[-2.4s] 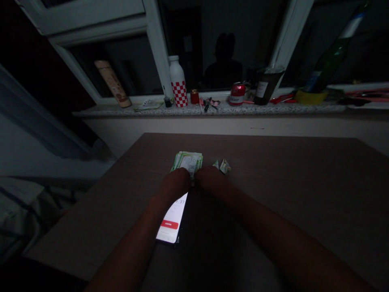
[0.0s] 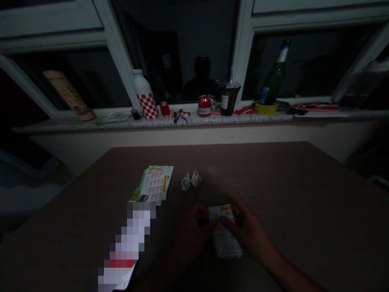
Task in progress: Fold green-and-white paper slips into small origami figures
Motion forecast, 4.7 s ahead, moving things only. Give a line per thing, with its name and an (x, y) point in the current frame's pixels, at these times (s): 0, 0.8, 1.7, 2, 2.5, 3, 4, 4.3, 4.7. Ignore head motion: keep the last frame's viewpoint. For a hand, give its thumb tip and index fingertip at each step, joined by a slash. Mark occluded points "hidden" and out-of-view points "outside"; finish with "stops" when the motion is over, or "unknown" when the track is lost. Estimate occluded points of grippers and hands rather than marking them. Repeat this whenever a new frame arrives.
left hand: (217, 219)/(208, 219) (209, 223)/(205, 220) (209, 235)/(214, 224) (210, 235)/(214, 221) (212, 239)/(222, 226) (212, 238)/(220, 226) (210, 234)/(214, 219) stops
right hand: (220, 216)/(222, 197) (220, 220)/(221, 198) (222, 221)/(222, 202) (225, 218)/(223, 199) (224, 221)/(220, 205) (228, 222)/(223, 214) stops

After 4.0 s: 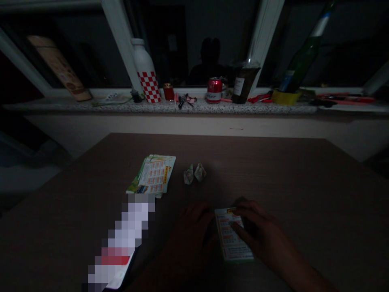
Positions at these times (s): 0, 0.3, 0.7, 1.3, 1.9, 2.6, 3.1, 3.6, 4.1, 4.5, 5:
left hand: (214, 234)/(219, 218) (214, 235)/(220, 218) (214, 235)/(219, 217) (214, 233)/(219, 216) (213, 234)/(218, 217) (226, 243)/(234, 232) (227, 245)/(233, 239) (230, 246)/(238, 240) stops
right hand: (236, 223)/(229, 215) (237, 224)/(229, 215) (237, 224)/(230, 215) (236, 225)/(230, 216) (237, 224)/(231, 216) (237, 225)/(230, 217) (241, 227)/(237, 228) (245, 223)/(246, 231) (241, 209)/(242, 216) (247, 228)/(251, 231) (260, 246)/(243, 214)

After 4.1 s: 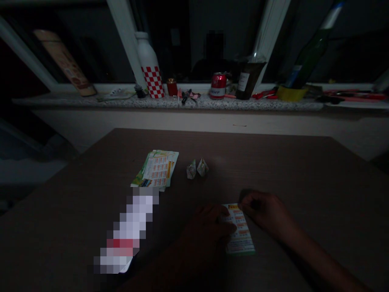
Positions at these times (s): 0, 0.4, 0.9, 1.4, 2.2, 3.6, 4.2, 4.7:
green-and-white printed paper slip: (235, 229) (235, 228) (235, 228) (235, 228) (232, 224) (234, 223) (232, 220) (235, 218)
left hand: (229, 238)/(238, 233) (229, 237)/(239, 233) (229, 237)/(239, 232) (227, 236)/(238, 233) (220, 215)/(219, 203) (230, 227)/(232, 230) (220, 217)/(222, 220) (224, 222)/(228, 218)
right hand: (242, 204)/(243, 210) (248, 222)/(252, 225) (259, 239)/(244, 208) (258, 243)/(237, 202) (245, 221)/(238, 218) (241, 231)/(240, 234) (247, 232)/(245, 237) (251, 228)/(249, 232)

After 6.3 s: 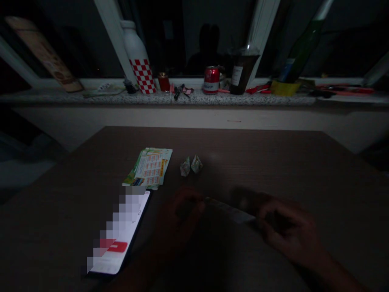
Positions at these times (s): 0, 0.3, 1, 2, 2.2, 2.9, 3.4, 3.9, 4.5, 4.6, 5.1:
green-and-white printed paper slip: (229, 212) (225, 220) (224, 248) (231, 231) (230, 227) (231, 226) (229, 225) (229, 225) (225, 227) (224, 226) (222, 225)
left hand: (200, 203)/(203, 200) (202, 201)/(205, 207) (219, 212)/(215, 222) (221, 230)/(223, 233) (219, 227)/(223, 228) (218, 227)/(222, 228) (217, 226)/(223, 228) (215, 225)/(221, 226) (213, 220)/(218, 224) (211, 218)/(216, 222) (209, 216)/(214, 220)
right hand: (260, 218)/(263, 225) (252, 227)/(256, 232) (242, 254)/(236, 246) (234, 230)/(236, 223) (235, 228)/(232, 222) (236, 229)/(230, 222) (236, 230)/(233, 229) (236, 229)/(232, 221) (236, 227)/(231, 226) stops

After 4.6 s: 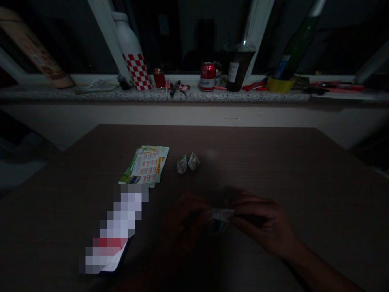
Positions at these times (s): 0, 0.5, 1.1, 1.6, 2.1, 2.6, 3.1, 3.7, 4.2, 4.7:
green-and-white printed paper slip: (220, 220) (219, 219) (219, 218) (219, 217) (218, 214) (218, 211) (221, 204) (217, 202) (217, 203) (218, 207)
left hand: (208, 213)/(213, 216) (205, 211)/(210, 214) (205, 210)/(210, 214) (205, 210)/(210, 213) (203, 210)/(208, 213) (202, 208)/(206, 211) (211, 221)/(217, 216) (218, 214)/(217, 210) (219, 217)/(218, 211) (209, 218)/(205, 199)
right hand: (232, 221)/(227, 218) (231, 221)/(227, 219) (230, 221)/(226, 223) (229, 220)/(225, 221) (230, 220)/(226, 223) (231, 217)/(228, 221) (238, 207)/(238, 223) (229, 215)/(226, 219) (231, 214)/(229, 218) (236, 215)/(231, 212)

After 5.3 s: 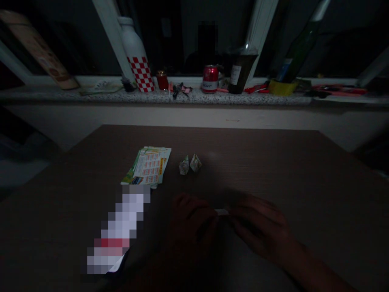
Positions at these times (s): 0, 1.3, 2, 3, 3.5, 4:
green-and-white printed paper slip: (222, 213) (223, 212) (222, 202) (229, 222) (228, 224) (226, 217)
left hand: (215, 215)/(219, 218) (213, 211)/(216, 214) (203, 207)/(205, 202) (219, 227)/(225, 232) (221, 232)/(230, 237) (214, 221)/(220, 224)
right hand: (235, 219)/(231, 216) (233, 225)/(230, 226) (244, 216)/(241, 217) (240, 225)/(237, 225) (237, 228)/(233, 231) (241, 218)/(240, 224)

